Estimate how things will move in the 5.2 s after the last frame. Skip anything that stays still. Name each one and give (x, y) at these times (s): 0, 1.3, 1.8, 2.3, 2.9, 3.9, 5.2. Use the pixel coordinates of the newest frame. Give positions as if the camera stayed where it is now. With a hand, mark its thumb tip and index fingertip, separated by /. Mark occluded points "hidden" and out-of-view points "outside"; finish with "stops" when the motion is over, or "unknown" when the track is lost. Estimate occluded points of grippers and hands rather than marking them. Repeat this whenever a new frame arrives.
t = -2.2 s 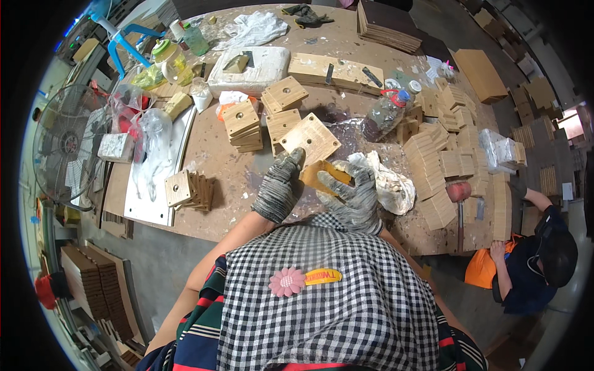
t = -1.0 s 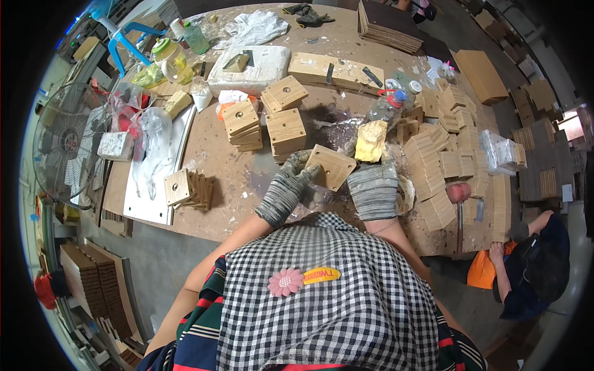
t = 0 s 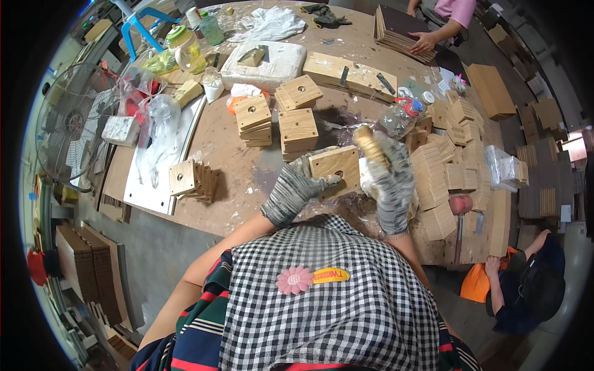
square wooden plate with holes: (336, 172) (330, 171) (321, 155) (323, 152) (336, 174) (327, 166) (317, 161)
yellow sanding pad: (369, 147) (381, 154) (378, 182) (360, 177) (368, 157) (360, 156) (358, 208)
left hand: (339, 180)/(329, 163) (322, 189)/(338, 172) (318, 165)/(316, 146) (307, 154)/(313, 144) (337, 187)/(329, 163) (327, 173)/(326, 163) (314, 166)/(313, 161)
right hand: (366, 164)/(373, 138) (372, 171)/(372, 146) (371, 196)/(370, 175) (351, 194)/(352, 173) (363, 172)/(367, 147) (362, 169)/(364, 149) (356, 212)/(361, 196)

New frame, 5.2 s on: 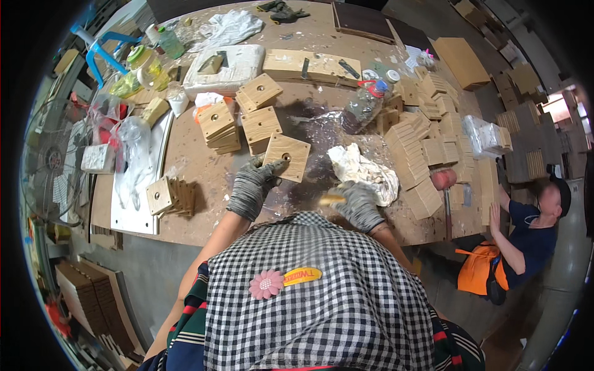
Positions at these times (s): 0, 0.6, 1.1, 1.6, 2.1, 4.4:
square wooden plate with holes: (286, 158) (302, 163) (306, 168) (311, 173) (297, 151) (289, 159)
yellow sanding pad: (331, 199) (343, 209) stops
stained white rag: (365, 173) (368, 145) (294, 163) (326, 141) (325, 145) (326, 166)
left hand: (283, 163)/(282, 158) (292, 178)/(294, 164) (295, 181)/(296, 168) (303, 183)/(301, 180) (292, 170)/(292, 160) (283, 168)/(285, 143)
right hand: (336, 203)/(339, 186) (370, 155)/(375, 148) (300, 174)/(297, 150) (335, 140)/(327, 135) (328, 146)/(324, 141) (330, 171)/(329, 156)

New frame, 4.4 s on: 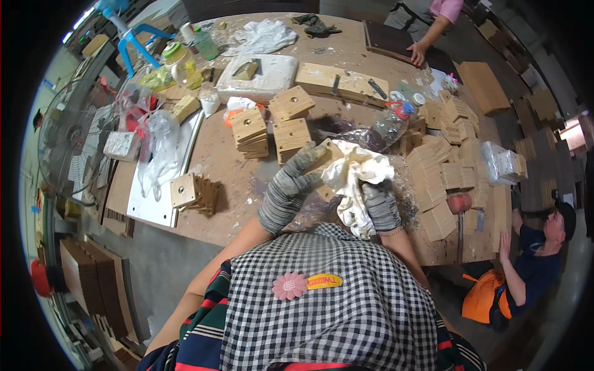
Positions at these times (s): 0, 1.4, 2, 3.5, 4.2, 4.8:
square wooden plate with holes: (324, 169) (181, 186) stops
square wooden plate with holes: (291, 134) (291, 134) (285, 123) (327, 156) (330, 167) (325, 172)
yellow sanding pad: (366, 224) (366, 224) (362, 222) (341, 200) (381, 164) (369, 165)
stained white rag: (355, 181) (396, 178) (409, 199) stops
left hand: (317, 177)/(321, 153) (297, 154)/(283, 118) (294, 138)/(281, 122) (323, 160)/(319, 148) (325, 169)/(322, 158) (313, 176)/(320, 163)
right hand: (357, 186)/(358, 172) (404, 177)/(408, 158) (353, 235)/(370, 214) (345, 221)/(342, 200) (376, 185)/(382, 163) (372, 183)/(373, 161)

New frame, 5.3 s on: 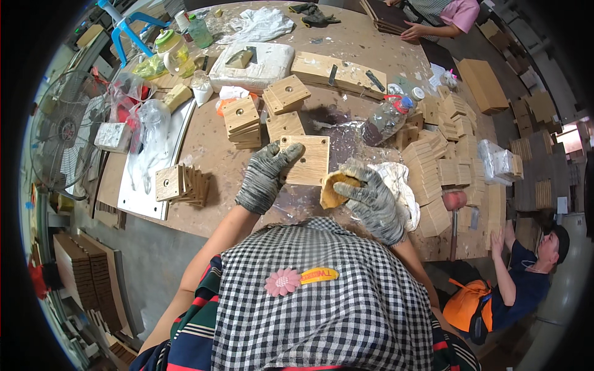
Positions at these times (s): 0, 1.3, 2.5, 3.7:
square wooden plate with holes: (304, 160) (313, 172) (304, 158) hidden
yellow sanding pad: (338, 188) (347, 162) (308, 194) hidden
stained white rag: (398, 190) (398, 190) (398, 190) (314, 167)
left hand: (288, 164)/(302, 149) (299, 158)/(316, 151) (284, 139)/(316, 145) (316, 184)/(327, 174)
right hand: (344, 201)/(340, 180) (356, 178)/(359, 154) (322, 213)/(308, 197) (322, 171)/(317, 150)

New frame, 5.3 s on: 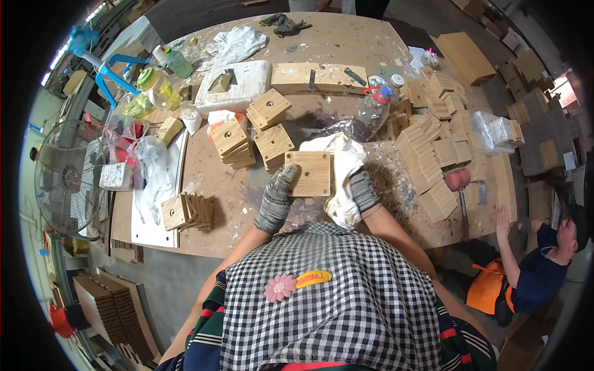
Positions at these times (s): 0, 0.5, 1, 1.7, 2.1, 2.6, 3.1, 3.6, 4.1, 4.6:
square wooden plate with holes: (308, 173) (313, 176) (301, 155) (311, 165) (312, 162) (316, 165) (293, 167) (303, 171) (309, 172) (309, 172)
yellow sanding pad: hidden hidden hidden (337, 217) (337, 217) (337, 217) (337, 217) (334, 213) (353, 165) (338, 173)
stained white rag: (343, 172) (342, 171) (332, 169) (348, 161) (377, 170) (376, 182) (393, 188) stops
left hand: (297, 189)/(296, 168) (302, 176)/(303, 175) (305, 178)/(300, 165) (309, 178)/(307, 171) (297, 178)/(304, 173) (303, 184)/(309, 174) (291, 182)/(292, 174) (298, 183)/(300, 175) stops
right hand: (341, 156)/(334, 150) (340, 175)/(334, 166) (319, 187)/(323, 167) (349, 162)/(348, 149) (378, 165)/(382, 157) (377, 180)/(383, 176) (359, 221)/(352, 204) (344, 220)/(338, 204) (358, 182)/(352, 166) (351, 189)/(348, 167)

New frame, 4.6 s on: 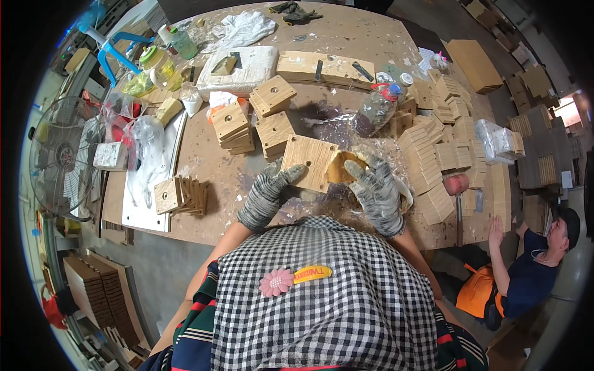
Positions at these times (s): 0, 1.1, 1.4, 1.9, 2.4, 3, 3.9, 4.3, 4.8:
square wooden plate with holes: (309, 163) (303, 157) (298, 161) (304, 173) (296, 159) (305, 161) (295, 163) (295, 173) (292, 160)
yellow sanding pad: (344, 167) (342, 188) (369, 149) (334, 155) (324, 192) (306, 154) (352, 142) (285, 158) (269, 181)
left hand: (296, 169)/(303, 162) (300, 171)/(299, 159) (296, 184)/(288, 152) (291, 165)/(292, 158) (279, 151)/(285, 146) (309, 171)/(298, 154) (271, 151)/(302, 142) (273, 145)/(305, 147) (276, 145)/(309, 144)
right hand: (351, 184)/(350, 161) (349, 202)/(347, 184) (375, 170)/(374, 146) (358, 172)/(351, 150) (342, 203)/(334, 185) (331, 172)/(327, 150) (367, 163)/(367, 142) (323, 172)/(317, 144) (306, 203)/(294, 182)

